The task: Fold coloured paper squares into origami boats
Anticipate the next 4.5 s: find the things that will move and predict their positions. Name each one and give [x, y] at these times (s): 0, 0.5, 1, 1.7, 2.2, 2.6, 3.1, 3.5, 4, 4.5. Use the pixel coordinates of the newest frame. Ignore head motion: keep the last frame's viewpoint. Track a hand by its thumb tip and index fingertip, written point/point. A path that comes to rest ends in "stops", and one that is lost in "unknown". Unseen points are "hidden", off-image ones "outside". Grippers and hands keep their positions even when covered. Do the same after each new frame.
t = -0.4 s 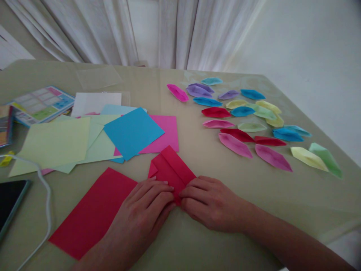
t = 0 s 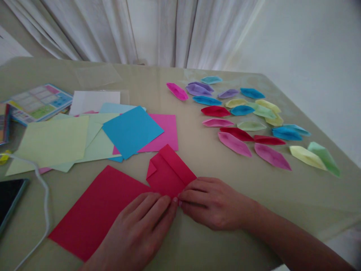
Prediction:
left hand: [164, 217]/[176, 205] [170, 234]/[179, 217] [168, 235]/[179, 216] [175, 234]/[180, 211] [181, 238]/[180, 211] [180, 238]/[179, 211] [179, 239]/[180, 211] [177, 237]/[181, 209] [174, 234]/[181, 208] [175, 234]/[182, 209]

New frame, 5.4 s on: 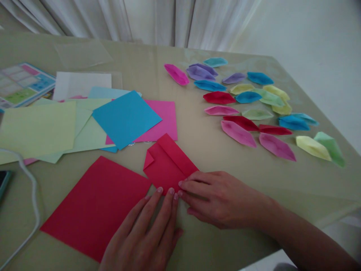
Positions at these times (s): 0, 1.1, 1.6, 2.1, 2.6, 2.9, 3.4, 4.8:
partly folded red paper: [169, 166] [176, 173] [172, 168] stops
flat red paper square: [98, 208] [92, 204] [87, 203] stops
left hand: [174, 228]/[179, 203] [162, 197]/[167, 186] [147, 204]/[173, 195] [150, 206]/[174, 199] [157, 209]/[174, 198] [159, 209]/[174, 199] [155, 210]/[171, 202] [152, 207]/[169, 202]
right hand: [187, 208]/[185, 199] [185, 208]/[182, 190] [185, 198]/[184, 198] [181, 191]/[185, 190] [182, 189]/[186, 191] stops

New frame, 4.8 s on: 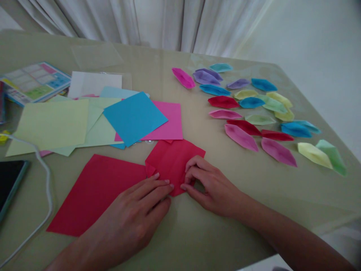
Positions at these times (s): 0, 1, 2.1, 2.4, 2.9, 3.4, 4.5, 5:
left hand: [157, 202]/[173, 199] [158, 200]/[170, 197] [173, 195]/[177, 186] [170, 189]/[175, 185] [173, 189]/[174, 188] [170, 194]/[178, 187] [169, 201]/[178, 190] [173, 201]/[178, 192]
right hand: [184, 186]/[188, 187] [199, 177]/[196, 180] [182, 196]/[182, 183] [180, 201]/[182, 185] [187, 195]/[188, 196] [189, 193]/[187, 194] [189, 195]/[188, 192] [189, 199]/[190, 195]

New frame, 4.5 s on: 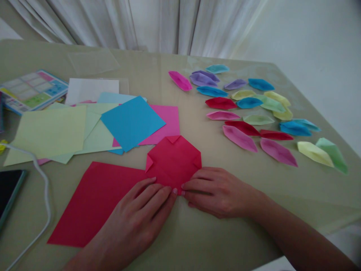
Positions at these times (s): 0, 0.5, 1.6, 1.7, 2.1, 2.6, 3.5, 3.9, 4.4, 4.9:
partly folded red paper: [174, 164] [174, 165] [174, 165] [174, 165] [174, 165] [174, 166] [181, 162] [181, 168] [182, 178] [179, 177]
flat red paper square: [97, 202] [97, 202] [97, 202] [97, 202] [97, 202] [97, 202] [109, 198] [111, 197] [113, 197] [108, 197]
left hand: [167, 207]/[177, 195] [172, 207]/[177, 197] [167, 208]/[174, 201] [167, 209]/[175, 201] [167, 205]/[170, 196] [167, 205]/[168, 201] [148, 178]/[161, 159] [157, 184]/[159, 161] [157, 183]/[159, 176] [157, 179]/[159, 168]
right hand: [189, 199]/[187, 197] [188, 204]/[189, 199] [188, 207]/[187, 198] [187, 207]/[187, 198] [186, 207]/[192, 201] [185, 206]/[191, 202] [190, 195]/[192, 194] [201, 190]/[192, 191] [200, 168]/[200, 162] [190, 169]/[191, 162]

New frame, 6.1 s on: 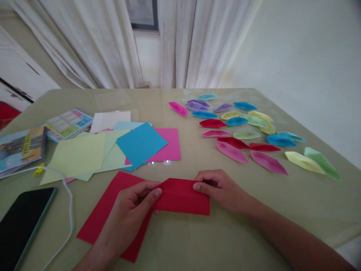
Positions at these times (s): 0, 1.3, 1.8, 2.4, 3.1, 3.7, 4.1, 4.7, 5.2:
partly folded red paper: [181, 196] [184, 178] [180, 177] [176, 185] [175, 189] [176, 195] [177, 197] [180, 204] [183, 210]
left hand: [164, 188]/[167, 187] [170, 206]/[174, 188] [172, 209]/[179, 197] [170, 213]/[179, 206] [168, 219]/[178, 211] [166, 229]/[179, 220] [163, 233]/[178, 223] [168, 238]/[180, 230] [167, 242]/[182, 238]
right hand: [192, 184]/[195, 193] [191, 194]/[188, 194] [190, 202]/[187, 201] [195, 208]/[184, 207] [196, 212]/[186, 210] [200, 221]/[190, 217] [200, 219]/[191, 218] [202, 222]/[194, 226] [207, 225]/[195, 225]

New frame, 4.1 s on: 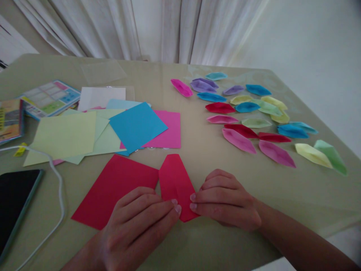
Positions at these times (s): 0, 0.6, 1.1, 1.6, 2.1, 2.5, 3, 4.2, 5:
partly folded red paper: [177, 187] [180, 195] [184, 202] [179, 213] [175, 192] [173, 180] stops
left hand: [161, 226]/[178, 213] [167, 233]/[180, 223] [166, 238]/[182, 231] unknown
right hand: [203, 212]/[192, 209] [205, 216]/[195, 217] [211, 220]/[197, 218] [202, 233]/[195, 235] [200, 174]/[194, 174] [187, 204]/[183, 195] [185, 209]/[181, 204] stops

